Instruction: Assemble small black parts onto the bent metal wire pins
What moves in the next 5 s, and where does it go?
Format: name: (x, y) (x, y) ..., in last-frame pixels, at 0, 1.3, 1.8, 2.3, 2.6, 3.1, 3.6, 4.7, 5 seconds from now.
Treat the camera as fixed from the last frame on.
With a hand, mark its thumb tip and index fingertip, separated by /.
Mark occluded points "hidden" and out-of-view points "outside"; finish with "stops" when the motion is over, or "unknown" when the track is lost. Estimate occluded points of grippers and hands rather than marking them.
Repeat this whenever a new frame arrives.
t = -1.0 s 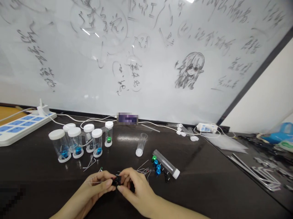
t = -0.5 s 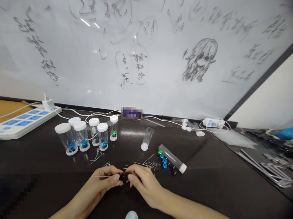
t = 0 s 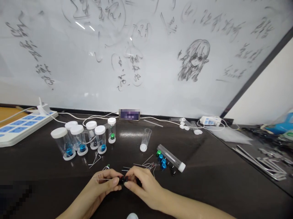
small black part: (122, 181) (123, 186) (124, 184) (123, 187) (123, 188) (123, 185) (123, 183) (124, 184) (123, 179)
left hand: (122, 179)/(122, 177) (123, 183)/(123, 184) (122, 182)/(122, 181) (123, 186)/(123, 184) (121, 185)/(121, 185) (120, 184)/(121, 179) (119, 182)/(120, 178) (120, 182)/(121, 179) (120, 179)/(121, 177)
right hand: (126, 185)/(127, 183) (127, 193)/(127, 187) (127, 181)/(128, 190) (124, 196)/(127, 187) (123, 197)/(125, 187) (125, 191)/(127, 185) (124, 189)/(126, 184) (125, 187)/(126, 184) (131, 176)/(124, 175)

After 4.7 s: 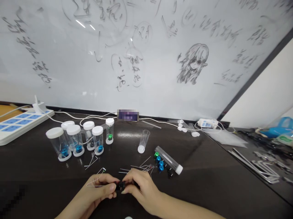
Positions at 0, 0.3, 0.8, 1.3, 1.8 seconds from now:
right hand: (122, 190)/(122, 187) (128, 179)/(120, 178) (127, 180)/(121, 177) (121, 191)/(122, 186) (122, 192)/(120, 186)

